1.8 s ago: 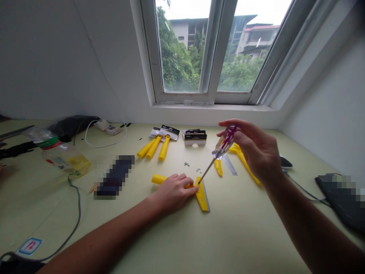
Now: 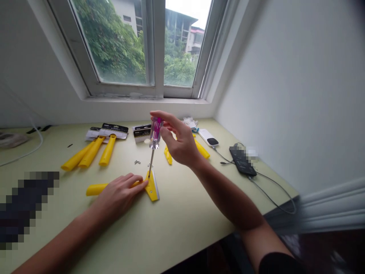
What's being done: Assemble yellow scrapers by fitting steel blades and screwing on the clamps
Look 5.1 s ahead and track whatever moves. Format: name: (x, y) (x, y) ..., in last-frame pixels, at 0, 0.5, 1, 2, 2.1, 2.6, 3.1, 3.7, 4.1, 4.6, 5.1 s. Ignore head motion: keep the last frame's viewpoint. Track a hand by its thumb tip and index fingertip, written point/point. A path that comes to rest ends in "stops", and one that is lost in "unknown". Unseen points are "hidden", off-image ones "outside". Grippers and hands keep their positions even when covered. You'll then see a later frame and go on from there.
screwdriver with clear purple handle: (154, 145) (151, 147) (152, 148) (164, 153) (164, 154) (167, 149) (176, 144) (155, 171) (151, 174) (157, 164) (152, 172)
yellow scraper handle body: (124, 188) (125, 187) (127, 186) (128, 185) (128, 185) (129, 184) (134, 186) stops
left hand: (139, 187)/(149, 183) (140, 188)/(149, 183) (140, 189)/(148, 183) (149, 182)/(150, 176) (150, 182)/(151, 178) (150, 175)/(152, 177) (137, 164)/(134, 167) (143, 185)/(145, 178) (144, 190)/(142, 185) stops
right hand: (159, 126)/(150, 114) (152, 131)/(150, 116) (153, 131)/(153, 121) (162, 126)/(169, 133) (164, 124)/(171, 136) (175, 113)/(186, 128) (184, 112)/(192, 125) (163, 138)/(180, 147) (152, 138)/(168, 149) (159, 123)/(175, 138) (154, 135)/(171, 146)

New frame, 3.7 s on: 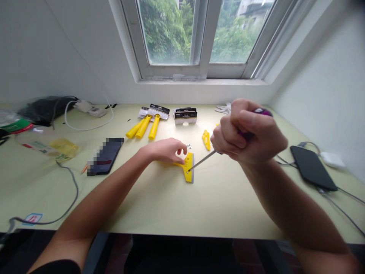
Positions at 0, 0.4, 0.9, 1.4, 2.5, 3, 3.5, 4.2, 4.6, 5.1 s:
screwdriver with clear purple handle: (218, 149) (208, 152) (210, 144) (207, 151) (207, 139) (209, 141) (204, 139) (207, 142) (204, 137) (204, 142)
steel scraper blade: (193, 168) (194, 169) (193, 168) (193, 168) (193, 164) (193, 164) (194, 166) (194, 172) (199, 175) (199, 175)
left hand: (184, 163)/(185, 157) (183, 167)/(181, 163) (183, 167)/(181, 162) (183, 167)/(181, 162) (183, 166)/(179, 161) (183, 164)/(181, 163) (183, 165)/(181, 163) (191, 170)/(205, 160) (197, 168)/(193, 168) (200, 169)/(196, 169)
right hand: (239, 111)/(253, 128) (219, 113)/(229, 130) (222, 99)/(235, 119) (219, 111)/(232, 127) (211, 126)/(208, 114) (218, 134)/(207, 124) (206, 109)/(207, 110) (211, 115)/(194, 99) (202, 115)/(203, 108) (206, 121)/(192, 115)

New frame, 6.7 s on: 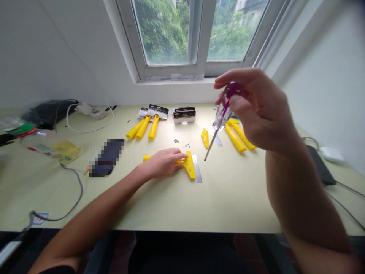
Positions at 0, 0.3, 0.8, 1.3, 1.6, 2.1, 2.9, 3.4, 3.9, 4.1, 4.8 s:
screwdriver with clear purple handle: (219, 123) (217, 124) (215, 126) (209, 147) (213, 150) (207, 148) (231, 161) (233, 159) (231, 154) (231, 156) (215, 151)
yellow scraper handle body: (173, 161) (177, 161) (176, 154) (174, 148) (173, 147) (171, 144) (172, 148) (173, 148) (172, 150) (172, 150) (172, 145)
left hand: (181, 165)/(189, 157) (185, 166)/(192, 159) (181, 159)/(189, 152) (180, 154)/(184, 145) (179, 151)/(182, 144) (176, 149)/(179, 141) (176, 153)/(181, 146) (177, 154)/(183, 147) (177, 155)/(183, 150) (177, 156)/(184, 150) (177, 149)/(180, 141)
right hand: (233, 98)/(219, 82) (232, 98)/(217, 84) (198, 131)/(199, 132) (190, 149)/(189, 144) (187, 149)/(184, 145) (185, 145)/(185, 147) (185, 150)/(185, 151) (186, 152)/(183, 149) (188, 153)/(182, 152) (187, 153)/(183, 152) (187, 147)/(181, 138)

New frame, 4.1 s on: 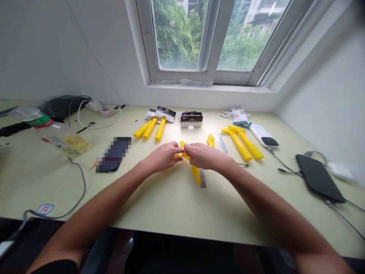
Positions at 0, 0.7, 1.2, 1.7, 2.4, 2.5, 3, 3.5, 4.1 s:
screwdriver with clear purple handle: (237, 164) (222, 157) (219, 157) (221, 157) (244, 169) (244, 170) (237, 167) (233, 161) (229, 154)
yellow scraper handle body: (179, 153) (179, 147) (178, 147) (179, 148) (179, 150) (179, 151) (179, 150) (166, 135) (162, 131)
left hand: (183, 159)/(190, 154) (183, 152)/(187, 145) (182, 151)/(186, 144) (183, 153)/(187, 146) (183, 156)/(187, 150) (183, 156)/(187, 151) (183, 156)/(187, 151) (169, 137)/(169, 132) (165, 134)/(165, 129)
right hand: (193, 157)/(188, 156) (193, 151)/(188, 141) (192, 150)/(188, 146) (192, 152)/(192, 154) (191, 155)/(195, 157) (190, 155)/(194, 156) (194, 155)/(189, 154) (193, 145)/(190, 142) (185, 145)/(183, 144)

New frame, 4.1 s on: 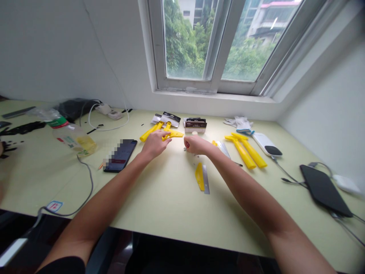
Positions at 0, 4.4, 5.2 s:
screwdriver with clear purple handle: (233, 161) (250, 173) (250, 173)
yellow scraper handle body: (168, 135) (260, 153) (260, 153)
steel scraper blade: (206, 180) (213, 181) (236, 163)
right hand: (189, 150)/(187, 149) (207, 192)/(200, 170) (233, 165)/(231, 165)

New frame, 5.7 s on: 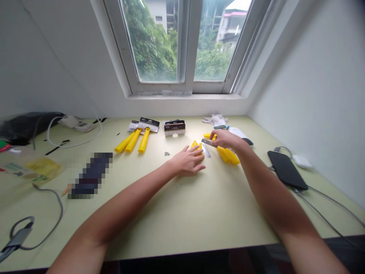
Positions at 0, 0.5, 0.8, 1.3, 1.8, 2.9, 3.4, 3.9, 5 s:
steel scraper blade: (209, 142) (204, 149) (200, 154) (200, 154) (200, 154) hidden hidden hidden hidden
yellow scraper with card sleeve: (145, 138) (145, 138) (145, 138) (145, 138) (145, 134) (187, 139) (187, 146) (183, 154) (181, 158)
left hand: (206, 168)/(206, 159) (194, 154)/(195, 146) (175, 164)/(177, 165) (175, 163)/(177, 168) (154, 134)/(155, 137) (186, 154)/(183, 135) unknown
right hand: (212, 145)/(210, 141) (211, 149)/(212, 151) (201, 151)/(201, 153) (180, 182)/(186, 179) (179, 158)/(184, 159) (186, 135)/(180, 140) (184, 140)/(181, 146) (177, 147)/(175, 153) (178, 147)/(176, 149)

